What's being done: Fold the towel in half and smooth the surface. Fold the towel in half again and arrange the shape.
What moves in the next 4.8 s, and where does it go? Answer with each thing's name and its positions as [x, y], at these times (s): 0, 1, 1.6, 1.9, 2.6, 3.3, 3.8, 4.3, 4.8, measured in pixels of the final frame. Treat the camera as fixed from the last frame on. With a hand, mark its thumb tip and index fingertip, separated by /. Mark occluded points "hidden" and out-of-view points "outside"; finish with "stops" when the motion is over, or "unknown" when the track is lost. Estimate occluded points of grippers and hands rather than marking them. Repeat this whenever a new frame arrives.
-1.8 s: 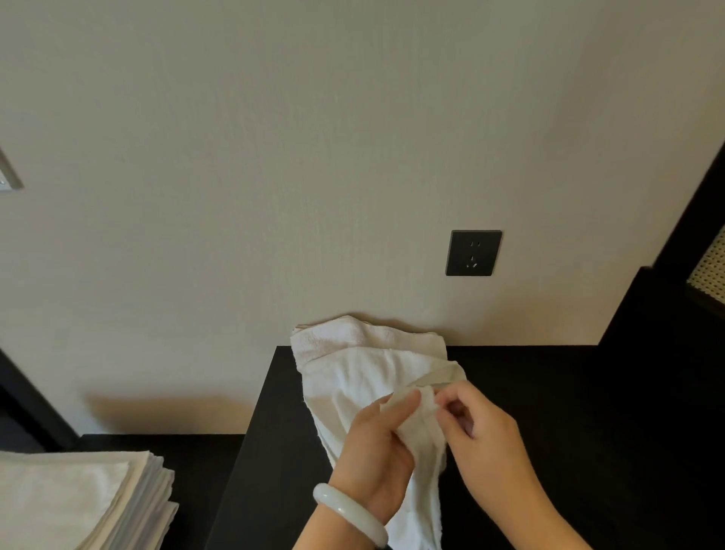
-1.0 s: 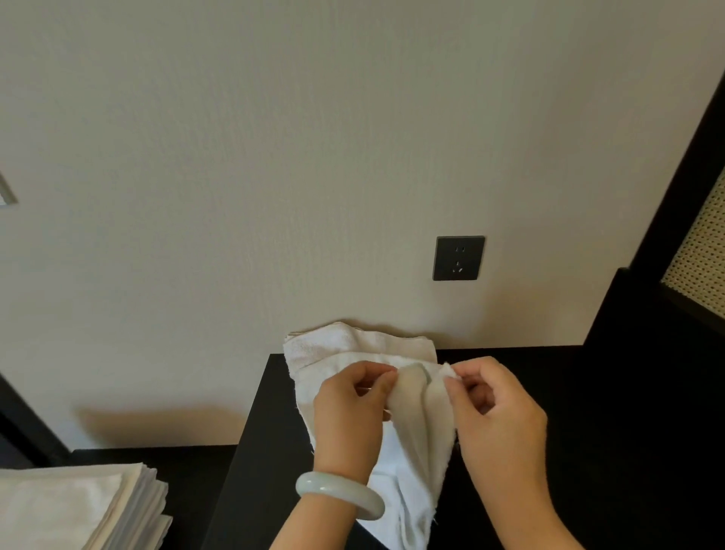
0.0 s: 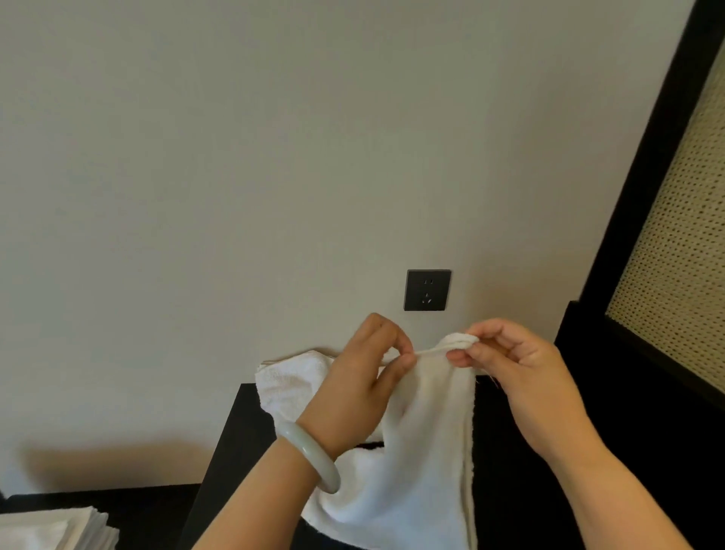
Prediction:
white towel: [417, 459] [397, 392] [391, 413] [395, 427] [359, 479] outside outside outside outside
left hand: [413, 350]/[414, 359] [289, 332]/[291, 319] [274, 324]/[280, 325] [269, 331]/[280, 334] outside/[260, 541] outside outside outside/[290, 513] [335, 495]/[330, 452]
right hand: [467, 345]/[461, 337] [523, 318]/[532, 303] [540, 317]/[542, 308] [528, 326]/[530, 316] [498, 520]/[498, 523] outside outside [408, 541]/[410, 491] [391, 482]/[391, 443]

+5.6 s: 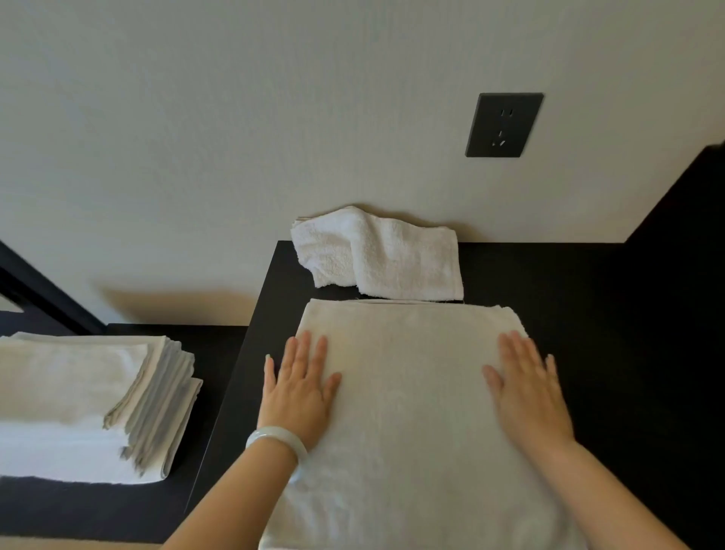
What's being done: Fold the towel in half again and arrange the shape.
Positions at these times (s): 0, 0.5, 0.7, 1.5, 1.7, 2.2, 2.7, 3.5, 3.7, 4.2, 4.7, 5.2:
white towel: [413, 420] [408, 481] [400, 511] [395, 455] [396, 429] [394, 437] [400, 450] [370, 482] [364, 489] [365, 484] [383, 457] [388, 447]
left hand: [334, 370]/[320, 331] [348, 543]/[345, 459] outside/[329, 501] [284, 383]/[288, 405] [273, 357]/[278, 379] [366, 390]/[359, 351] [346, 421]/[331, 371] [265, 474]/[265, 468] [265, 481]/[273, 491] [324, 448]/[315, 398] [355, 443]/[341, 389] [358, 438]/[340, 383]
right hand: [491, 362]/[509, 331] [467, 529]/[470, 450] outside/[472, 514] [516, 383]/[516, 391] [517, 350]/[514, 356] [425, 386]/[427, 345] [483, 401]/[509, 359] [346, 459]/[358, 389] [345, 463]/[357, 391] [347, 459]/[359, 391] [476, 404]/[500, 364] [471, 391]/[484, 344]

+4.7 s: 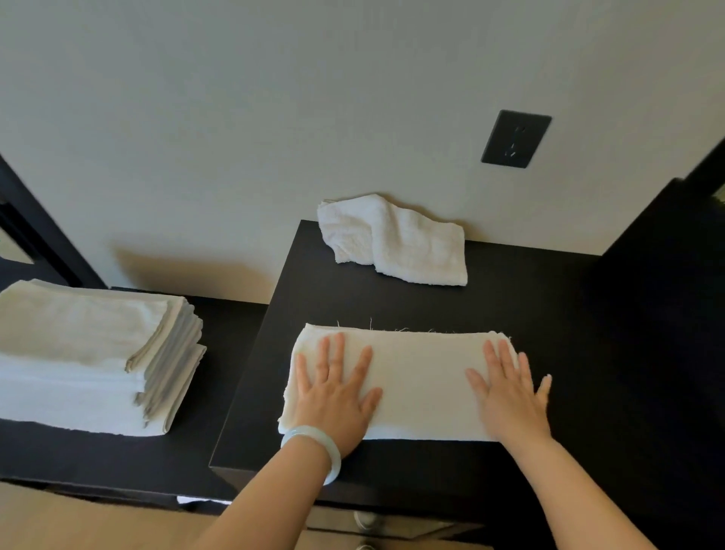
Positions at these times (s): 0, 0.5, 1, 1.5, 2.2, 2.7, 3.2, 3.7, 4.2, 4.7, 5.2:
white towel: [408, 386] [406, 389] [390, 384] [218, 330] [95, 330] [101, 333] [95, 336] [93, 323] [128, 312] stops
white towel: [394, 240] [394, 240] [394, 240] [394, 240] [394, 240] [394, 240] [394, 240] [394, 240] [394, 240] [412, 301] [417, 336]
left hand: [374, 386]/[364, 342] [375, 385]/[361, 340] [312, 364]/[300, 361] [128, 311]/[136, 307] outside outside [40, 341]/[48, 312] [61, 327]/[70, 300] [279, 262]/[289, 257] [359, 272]/[349, 244] [327, 269]/[337, 267]
right hand: [474, 369]/[496, 339] [469, 360]/[483, 323] [452, 349]/[463, 337] [250, 276]/[266, 260] [133, 323]/[164, 326] [146, 326]/[172, 316] [81, 341]/[107, 308] [93, 323]/[130, 296] [374, 263]/[393, 236] [442, 334]/[431, 331] [476, 313]/[479, 307]

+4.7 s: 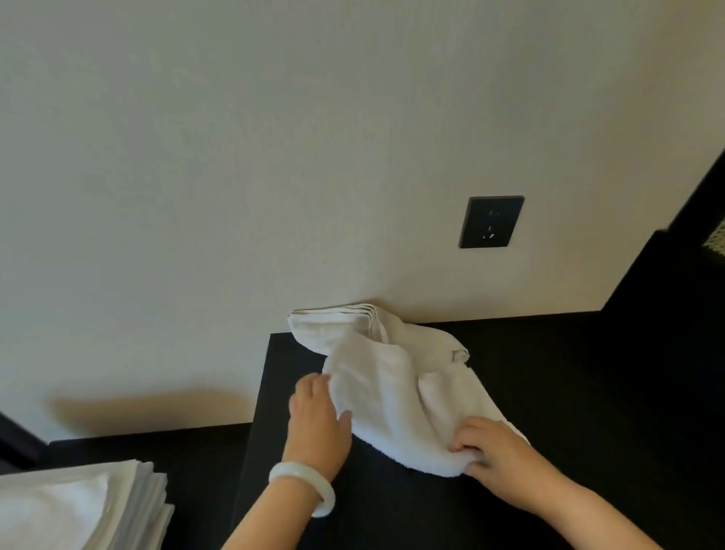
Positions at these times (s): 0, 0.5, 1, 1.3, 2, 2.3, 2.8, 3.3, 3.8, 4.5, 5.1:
white towel: [413, 406] [427, 450] [402, 427] [440, 377] [457, 282] [472, 265] [487, 260] [490, 264] [436, 231] [418, 427] [419, 438]
left hand: [348, 406]/[330, 369] [308, 412]/[319, 410] [490, 361]/[474, 386] [448, 334]/[461, 330] [498, 121]/[564, 109] [552, 111]/[552, 108] [396, 238]/[398, 225] [333, 298]/[347, 300] [319, 145]/[327, 126] outside [406, 517]/[385, 456]
right hand: [463, 466]/[450, 468] [494, 421]/[496, 414] [468, 363]/[459, 368] [499, 275]/[503, 285] [561, 117]/[552, 0] [593, 39]/outside [658, 4]/outside outside [678, 158]/[702, 132] [570, 522]/[559, 495] [470, 485]/[477, 432]

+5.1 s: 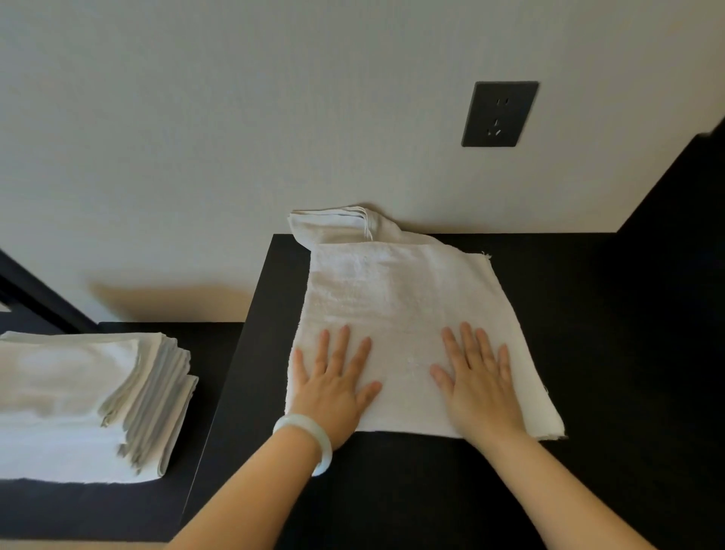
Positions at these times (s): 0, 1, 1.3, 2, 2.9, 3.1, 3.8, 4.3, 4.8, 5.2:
white towel: [408, 338] [412, 379] [412, 382] [415, 379] [410, 367] [408, 368] [411, 359] [419, 398] [432, 392] [427, 379]
left hand: [375, 381]/[363, 334] [367, 323]/[361, 290] [381, 311]/[372, 276] [389, 380]/[378, 335] [376, 463]/[380, 410] [376, 465]/[384, 417] [346, 407]/[351, 396] [348, 413]/[350, 416] [319, 342]/[320, 352] [313, 331]/[314, 344]
right hand: [438, 364]/[454, 324] [404, 321]/[412, 289] [428, 301]/[436, 270] [434, 368]/[450, 327] [450, 416]/[449, 366] [482, 470]/[470, 402] [471, 403]/[464, 402] [481, 406]/[485, 420] [526, 353]/[528, 348] [519, 328]/[525, 336]

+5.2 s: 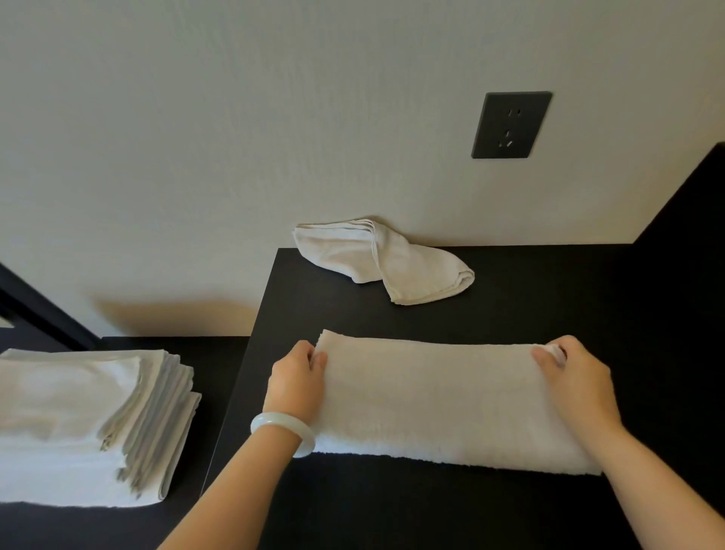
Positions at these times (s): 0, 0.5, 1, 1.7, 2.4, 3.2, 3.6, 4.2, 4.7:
white towel: [439, 401] [440, 396] [438, 402] [435, 406] [132, 383] outside outside outside outside
left hand: [319, 350]/[320, 364] [430, 384]/[427, 344] [385, 380]/[370, 335] [326, 383]/[297, 373] [91, 390]/[100, 378] outside outside [1, 419]/[2, 383] [32, 380]/[42, 340]
right hand: [536, 346]/[542, 355] [430, 373]/[432, 331] [466, 374]/[485, 333] [520, 389]/[552, 388] [253, 318]/[262, 318] [113, 391]/[149, 374] [123, 393]/[152, 369] [48, 416]/[74, 374] [37, 376]/[84, 331]

